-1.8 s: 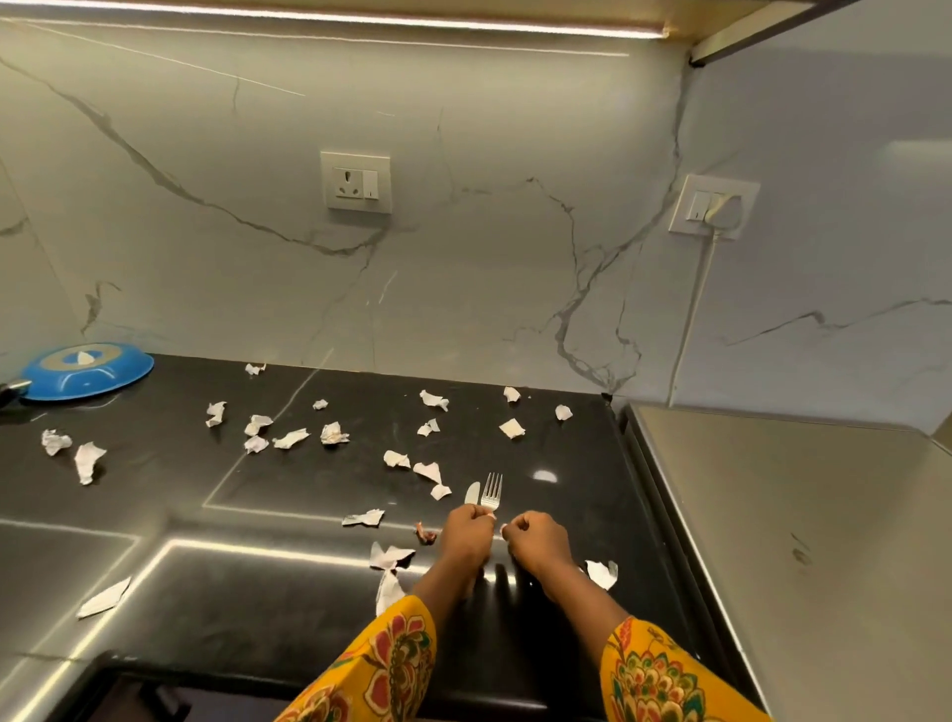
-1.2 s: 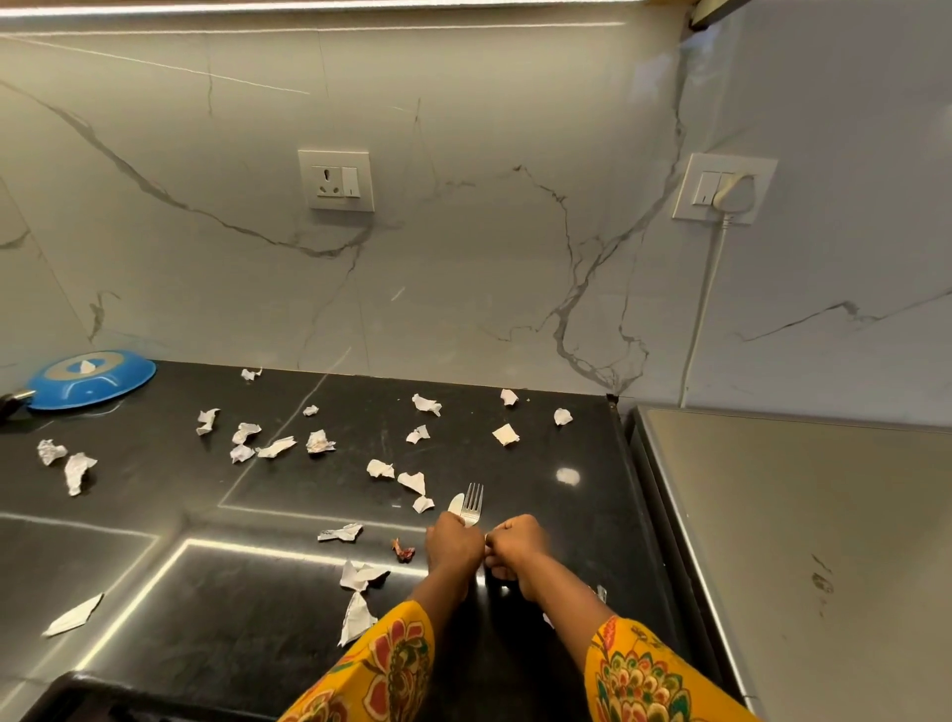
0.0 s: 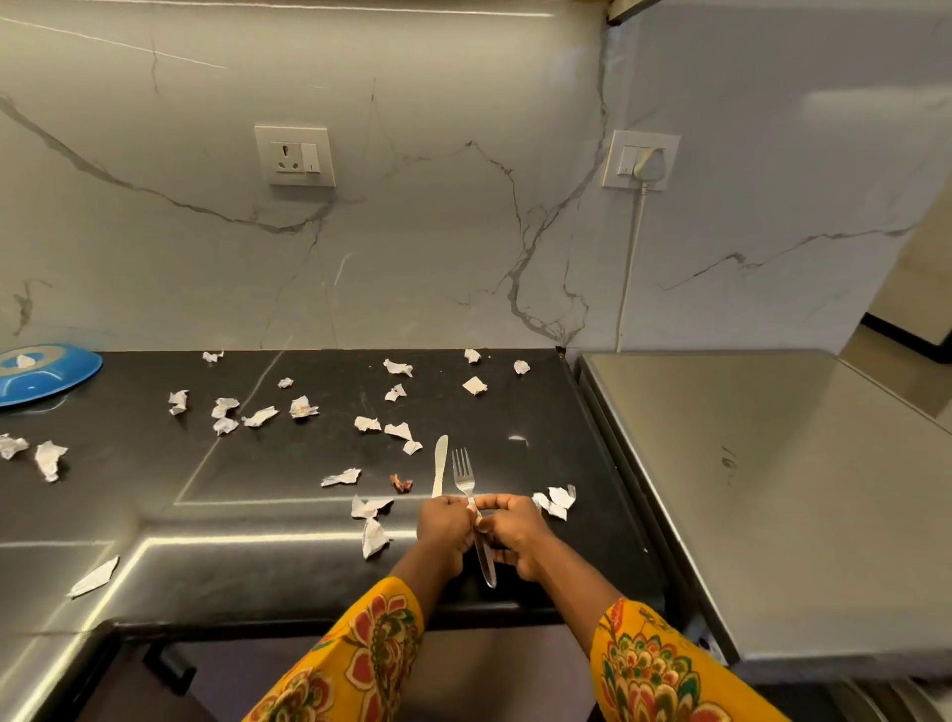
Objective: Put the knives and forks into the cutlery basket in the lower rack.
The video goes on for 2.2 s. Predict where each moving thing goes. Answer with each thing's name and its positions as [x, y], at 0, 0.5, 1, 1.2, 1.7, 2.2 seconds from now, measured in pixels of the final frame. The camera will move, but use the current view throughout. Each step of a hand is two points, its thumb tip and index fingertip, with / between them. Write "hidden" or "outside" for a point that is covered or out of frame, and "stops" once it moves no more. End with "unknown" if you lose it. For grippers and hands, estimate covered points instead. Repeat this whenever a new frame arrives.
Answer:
metal fork: [474, 515] [546, 634] outside outside outside outside
left hand: [466, 518]/[477, 510] [541, 630]/[548, 630] outside outside outside outside
right hand: [475, 524]/[466, 510] [557, 658]/[544, 632] outside outside outside outside

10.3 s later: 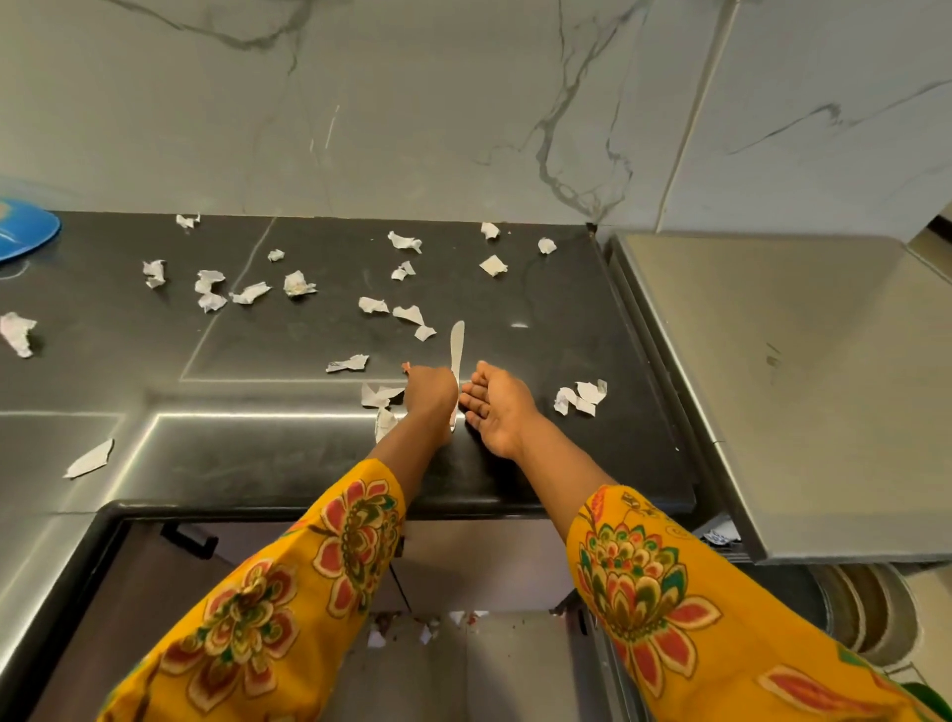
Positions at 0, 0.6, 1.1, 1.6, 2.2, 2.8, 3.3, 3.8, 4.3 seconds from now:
metal table knife: [455, 374] [462, 378] [483, 379] [559, 416] [764, 573] outside outside outside outside
left hand: [437, 378]/[435, 375] [451, 380]/[440, 377] [478, 398]/[475, 396] [560, 429]/[570, 424] [752, 557]/[750, 550] outside outside outside/[775, 708] outside/[773, 680]
right hand: [475, 369]/[462, 381] [512, 352]/[481, 382] [493, 415]/[484, 400] [592, 476]/[577, 451] [806, 648]/[785, 620] outside outside outside outside

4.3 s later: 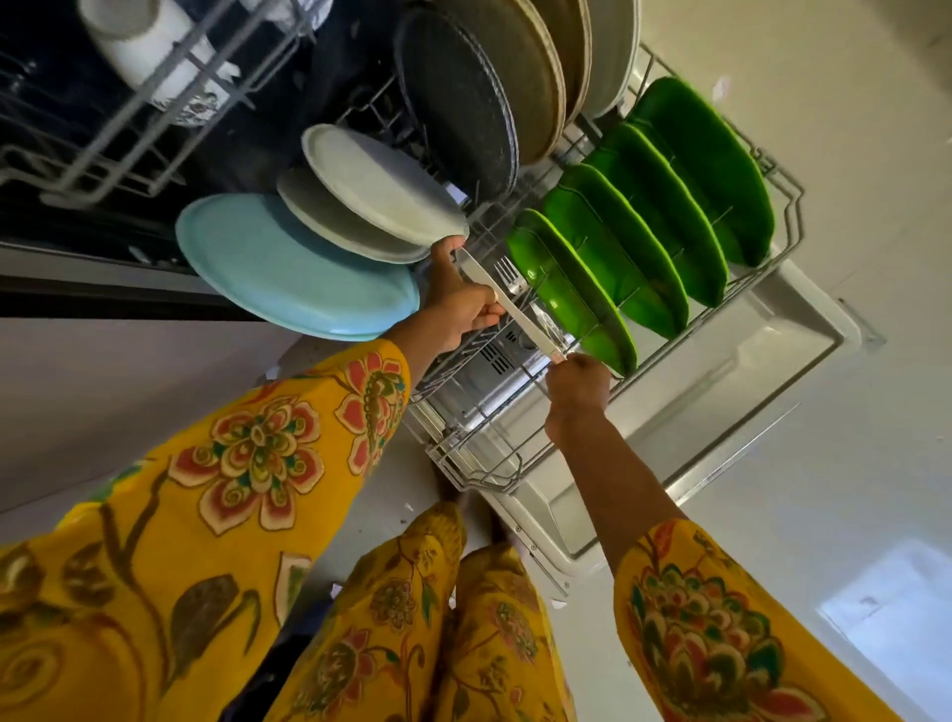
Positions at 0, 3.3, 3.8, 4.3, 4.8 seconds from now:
left hand: [487, 301]/[467, 244] [488, 286]/[486, 265] [484, 279]/[489, 262] [483, 278]/[483, 261] [472, 297]/[475, 292]

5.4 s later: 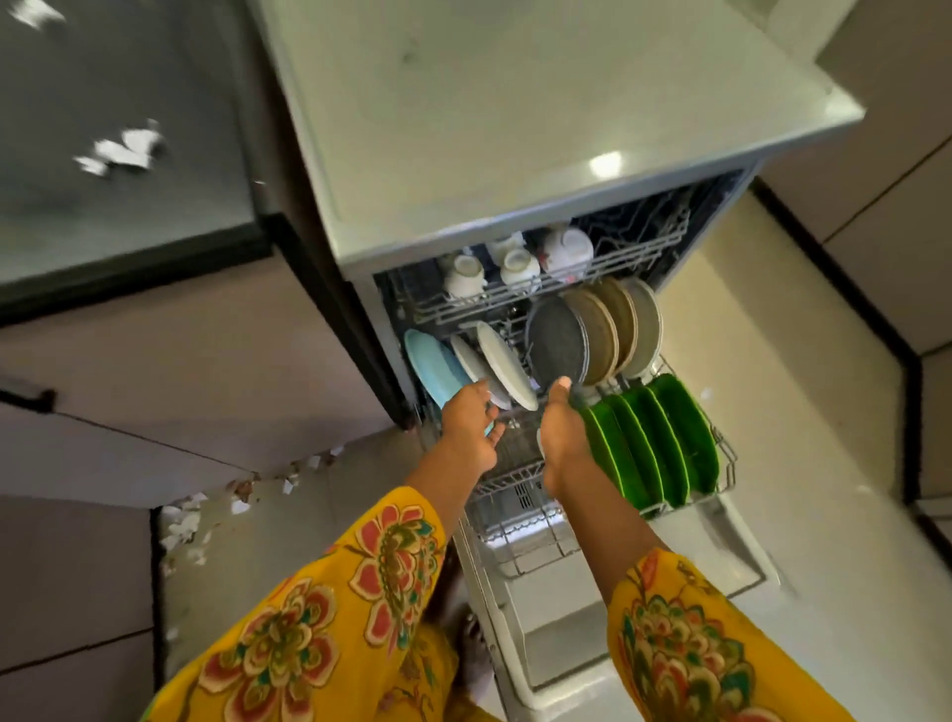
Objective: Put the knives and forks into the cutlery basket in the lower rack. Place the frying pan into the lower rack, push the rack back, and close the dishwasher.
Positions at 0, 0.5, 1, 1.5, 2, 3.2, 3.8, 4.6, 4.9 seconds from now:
left hand: [488, 385]/[501, 386] [235, 357]/[237, 368] outside outside outside outside outside outside outside
right hand: [561, 376]/[544, 396] [281, 303]/[276, 338] outside outside outside outside outside outside outside

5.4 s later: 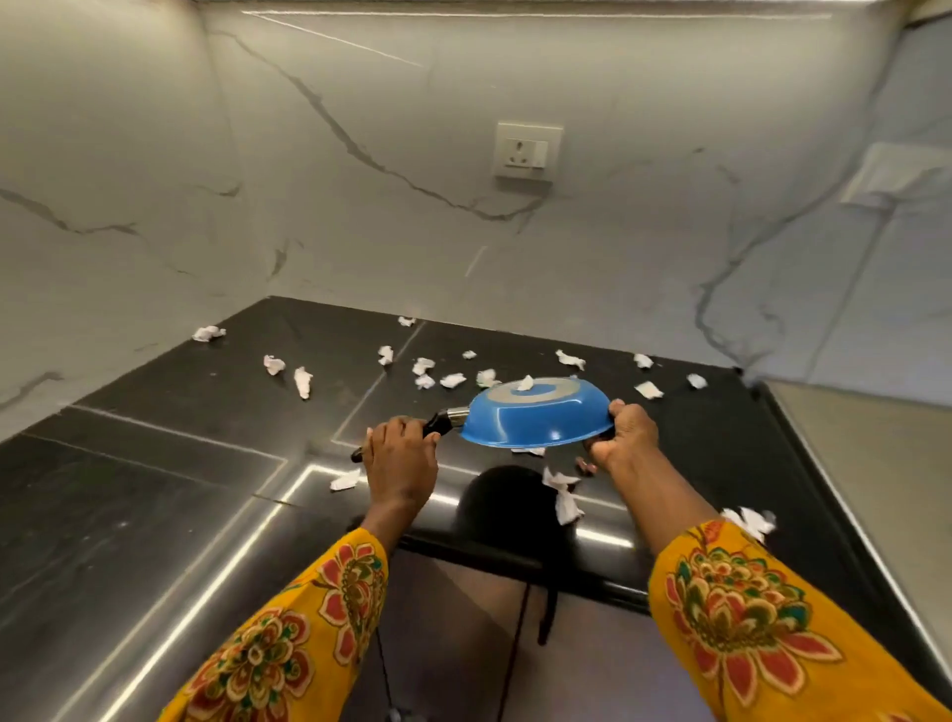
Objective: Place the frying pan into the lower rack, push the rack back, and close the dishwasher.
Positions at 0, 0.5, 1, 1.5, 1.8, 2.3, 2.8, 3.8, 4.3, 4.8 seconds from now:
blue frying pan with black handle: [535, 412] [701, 470] [862, 586] outside outside outside outside outside outside outside
left hand: [431, 433]/[421, 425] [594, 452]/[619, 459] [750, 518]/[767, 541] outside outside outside outside outside outside outside
right hand: [600, 408]/[601, 401] [796, 492]/[787, 482] outside outside outside outside outside outside outside outside

